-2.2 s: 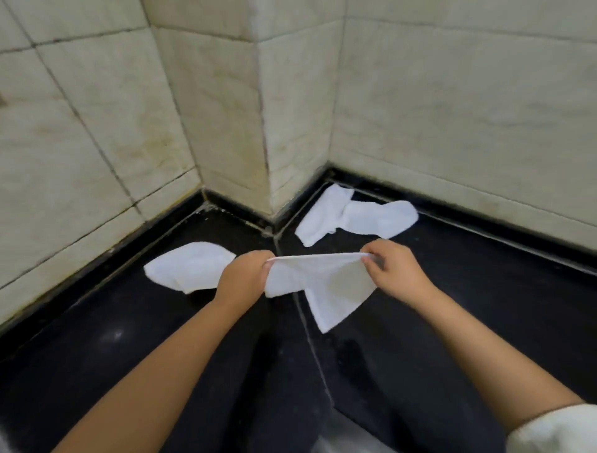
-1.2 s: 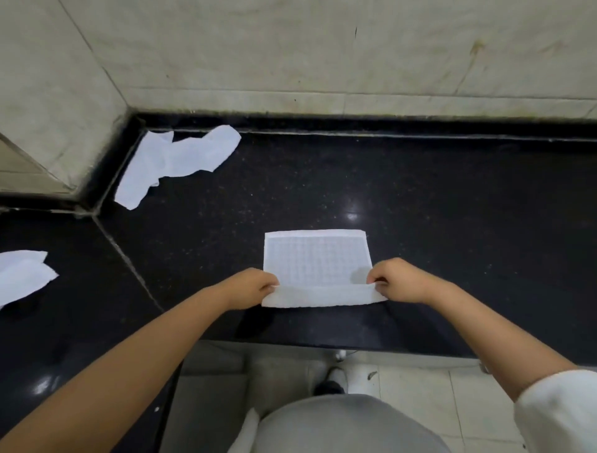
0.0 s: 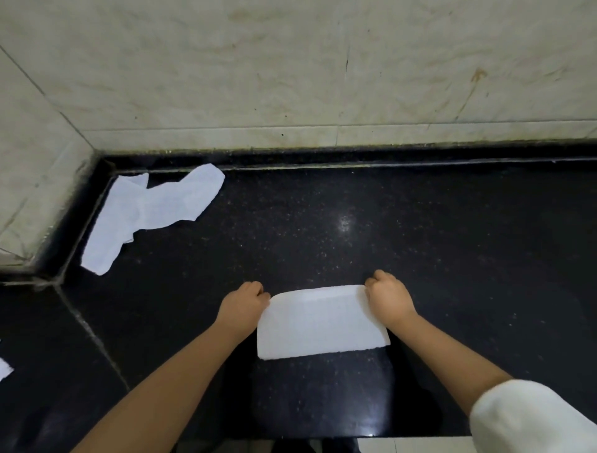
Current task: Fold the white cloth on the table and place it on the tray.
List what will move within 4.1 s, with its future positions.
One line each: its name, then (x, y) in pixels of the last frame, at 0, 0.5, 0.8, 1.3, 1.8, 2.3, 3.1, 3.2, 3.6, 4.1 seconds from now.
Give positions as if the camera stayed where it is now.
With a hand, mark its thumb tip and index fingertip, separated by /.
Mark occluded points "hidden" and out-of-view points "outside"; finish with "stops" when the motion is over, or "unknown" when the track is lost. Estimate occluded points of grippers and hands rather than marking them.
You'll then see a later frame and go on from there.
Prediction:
white square cloth: (322, 322) (316, 284) (316, 318) (318, 318) (305, 321) (285, 312) (284, 318) (285, 317) (304, 321) outside
left hand: (247, 342)/(252, 324) (261, 296)/(251, 309) (262, 347)/(254, 351) (289, 315)/(276, 284) (276, 312)/(266, 282) (209, 330)/(206, 310) (275, 358)/(280, 345) (279, 362)/(281, 347) (282, 346)/(291, 341) outside
right hand: (378, 289)/(374, 291) (391, 301)/(381, 300) (379, 358)/(379, 363) (371, 337)/(388, 339) (348, 310)/(348, 310) (275, 335)/(270, 336) (319, 357)/(304, 345) (317, 359)/(303, 347) (325, 347)/(318, 350) outside

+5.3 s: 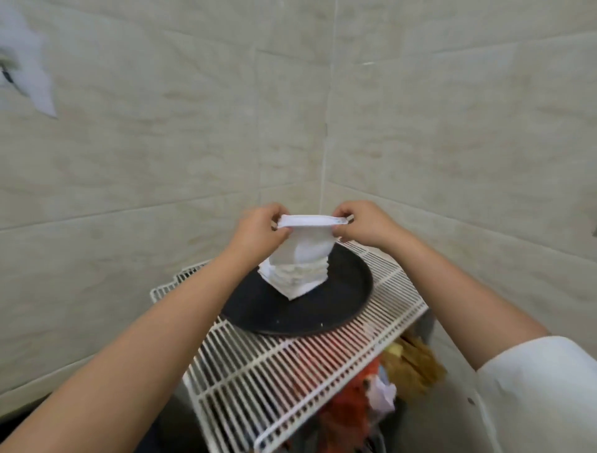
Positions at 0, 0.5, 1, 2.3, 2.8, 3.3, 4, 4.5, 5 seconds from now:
white square cloth: (308, 238) (295, 248) (297, 249) hidden hidden hidden hidden hidden hidden
left hand: (288, 228)/(290, 222) (296, 261)/(291, 250) (284, 268)/(269, 250) unknown
right hand: (337, 231)/(329, 227) (323, 254)/(314, 255) (313, 253)/(299, 239) unknown

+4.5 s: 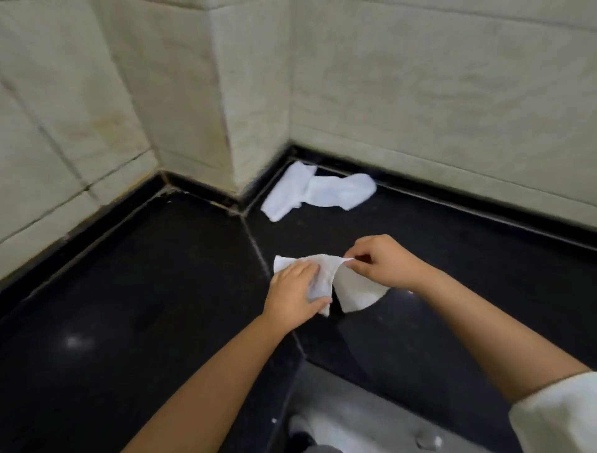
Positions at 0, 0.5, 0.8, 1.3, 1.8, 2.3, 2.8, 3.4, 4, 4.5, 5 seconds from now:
white square cloth: (331, 278) (468, 355) (484, 293) (459, 316) (442, 315) (437, 312) (434, 312) (449, 296) (441, 305) stops
left hand: (333, 293)/(320, 260) (420, 322)/(419, 326) (453, 237)/(450, 242) (416, 327)/(394, 334) (403, 277)/(400, 278) (395, 271)/(392, 273) (393, 271)/(388, 272) (392, 270)/(394, 268) (394, 311)/(385, 311) (410, 297)/(403, 270) (412, 296)/(404, 269)
right hand: (343, 258)/(338, 259) (558, 353)/(537, 350) outside (531, 370)/(526, 371) (504, 304)/(491, 304) (493, 297)/(484, 299) (487, 296)/(478, 297) (511, 282)/(499, 283) (486, 344)/(490, 348) (498, 336)/(500, 342) (496, 340)/(499, 341)

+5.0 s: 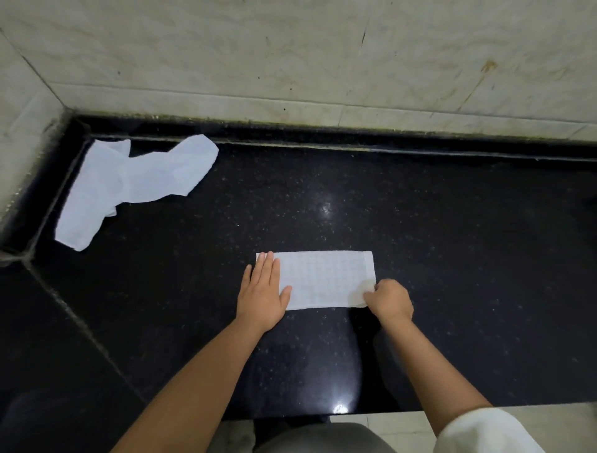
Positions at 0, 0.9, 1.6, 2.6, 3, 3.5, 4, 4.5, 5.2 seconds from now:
white square cloth: (318, 279) (287, 275) (288, 277) outside outside outside outside outside hidden
left hand: (287, 280)/(273, 250) (221, 299)/(217, 278) (287, 325)/(281, 305) outside outside outside outside outside outside
right hand: (373, 296)/(374, 299) (279, 322)/(272, 315) (317, 302)/(313, 309) outside outside outside outside outside outside

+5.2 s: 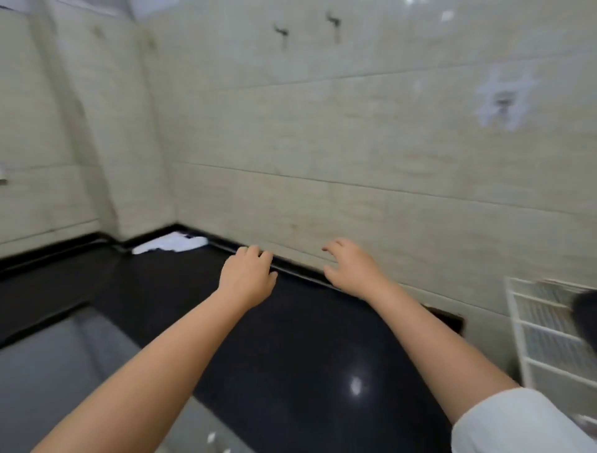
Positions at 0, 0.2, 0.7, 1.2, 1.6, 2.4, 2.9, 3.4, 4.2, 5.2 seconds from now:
white square cloth: (188, 244) (188, 244) (188, 244) (188, 244) (188, 244) (172, 251) (175, 258) (180, 270) (170, 314) (192, 273)
left hand: (277, 267)/(268, 253) (174, 273)/(166, 262) (94, 241)/(88, 233) (98, 224)/(95, 219) (132, 230)/(132, 227) (154, 250)/(153, 255) (154, 230)/(159, 232) (146, 259)/(150, 263) (161, 277)/(163, 283) (157, 259)/(160, 262)
right hand: (325, 264)/(322, 244) (220, 265)/(220, 248) (144, 231)/(147, 223) (143, 223)/(148, 219) (160, 234)/(168, 232) (163, 248)/(164, 252) (178, 236)/(183, 239) (163, 264)/(163, 268) (189, 302)/(188, 308) (189, 273)/(191, 275)

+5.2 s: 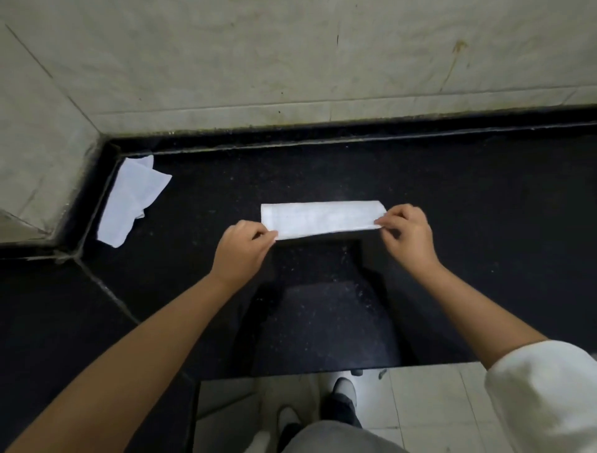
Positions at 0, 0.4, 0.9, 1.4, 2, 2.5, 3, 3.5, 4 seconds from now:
white square cloth: (323, 219) (322, 274) (321, 274) (288, 270) (288, 273) (289, 274) (355, 282) outside outside
left hand: (269, 237)/(268, 239) (276, 305)/(273, 307) (289, 278)/(275, 252) (232, 283)/(213, 260) (238, 308)/(234, 293) (289, 317)/(290, 311) (330, 298)/(332, 296) outside outside
right hand: (385, 225)/(378, 226) (371, 287)/(374, 278) (375, 281)/(378, 284) (276, 282)/(275, 286) (283, 298)/(277, 283) (327, 325)/(314, 310) (375, 290)/(363, 282) outside outside

